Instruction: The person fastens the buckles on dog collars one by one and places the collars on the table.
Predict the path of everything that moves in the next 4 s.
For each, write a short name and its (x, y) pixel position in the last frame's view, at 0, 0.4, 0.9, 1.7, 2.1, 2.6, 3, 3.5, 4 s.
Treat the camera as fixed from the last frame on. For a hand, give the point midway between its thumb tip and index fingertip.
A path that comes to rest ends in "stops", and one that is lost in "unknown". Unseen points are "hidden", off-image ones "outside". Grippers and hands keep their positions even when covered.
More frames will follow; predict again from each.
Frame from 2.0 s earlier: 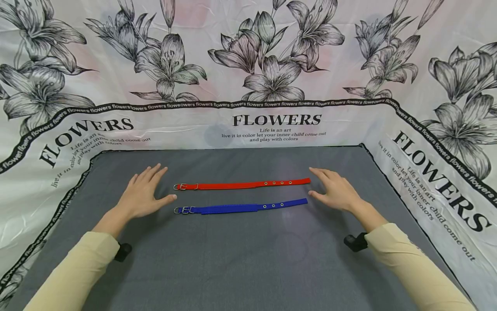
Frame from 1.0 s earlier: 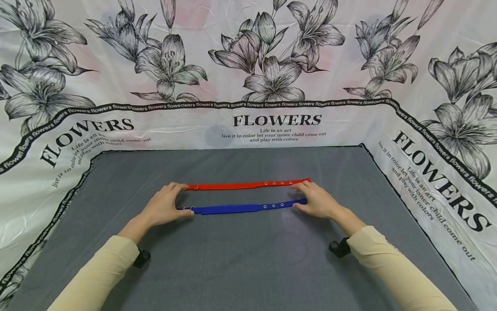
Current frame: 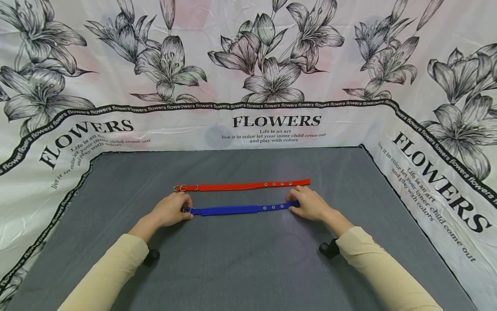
blue dog collar: (239, 210) (239, 209) (239, 205) (239, 189) (238, 189) (239, 190) (240, 195) (239, 208) (238, 217)
left hand: (196, 213) (196, 212) (197, 205) (190, 192) (189, 184) (195, 176) (202, 177) (212, 177) (214, 174)
right hand: (292, 205) (293, 205) (293, 202) (296, 187) (296, 181) (294, 172) (285, 169) (272, 172) (265, 173)

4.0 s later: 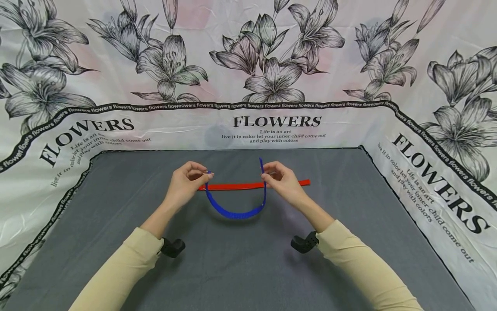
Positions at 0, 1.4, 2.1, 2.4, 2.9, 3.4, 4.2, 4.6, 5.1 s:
left hand: (214, 173) (240, 177) (242, 179) (242, 178) (244, 179) (243, 177) (238, 174) stops
right hand: (265, 173) (250, 184) (250, 184) (250, 183) (250, 183) (248, 181) stops

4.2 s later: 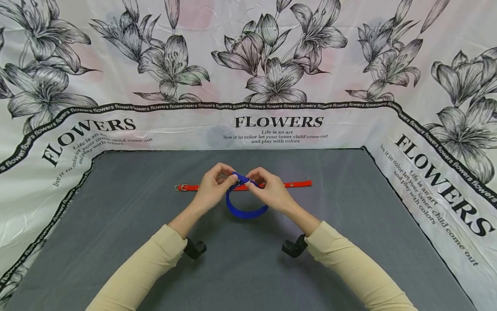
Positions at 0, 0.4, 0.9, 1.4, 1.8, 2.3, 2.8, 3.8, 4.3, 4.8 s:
blue dog collar: (245, 215) (245, 214) (242, 215) (243, 216) (242, 217) (241, 211) (239, 209) stops
left hand: (240, 174) (242, 176) (241, 175) (245, 180) (248, 182) (246, 178) (245, 177) (248, 177) (241, 172) (240, 169)

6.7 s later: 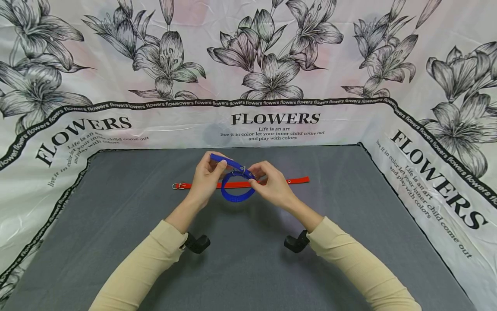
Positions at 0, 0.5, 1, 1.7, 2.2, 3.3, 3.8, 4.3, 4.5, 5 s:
left hand: (230, 159) (230, 159) (234, 162) (243, 171) (246, 174) (246, 175) (246, 176) (245, 175) stops

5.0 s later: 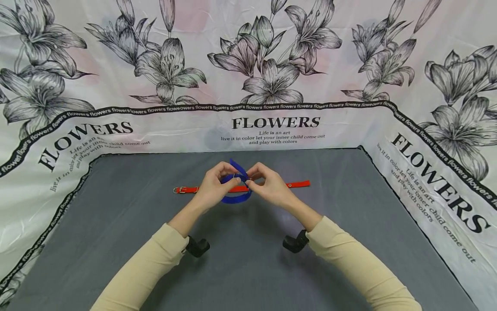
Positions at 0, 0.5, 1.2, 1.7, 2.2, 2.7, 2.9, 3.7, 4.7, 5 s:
right hand: (251, 178) (251, 178) (249, 170) (249, 172) (255, 181) (254, 184) (252, 182) (252, 181) (249, 182) (248, 190)

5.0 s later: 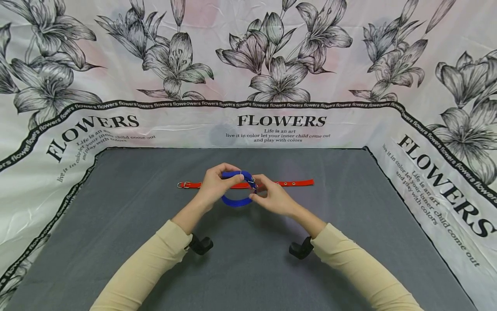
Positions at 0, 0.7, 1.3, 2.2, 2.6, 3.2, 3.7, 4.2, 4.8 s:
blue dog collar: (235, 203) (239, 204) (232, 211) (203, 220) (192, 222) (185, 225) stops
left hand: (246, 174) (236, 173) (226, 183) (196, 194) (186, 196) (180, 198) (180, 197) (184, 183) (197, 176)
right hand: (253, 187) (257, 179) (249, 182) (220, 194) (210, 196) (204, 199) (208, 196) (226, 183) (263, 173)

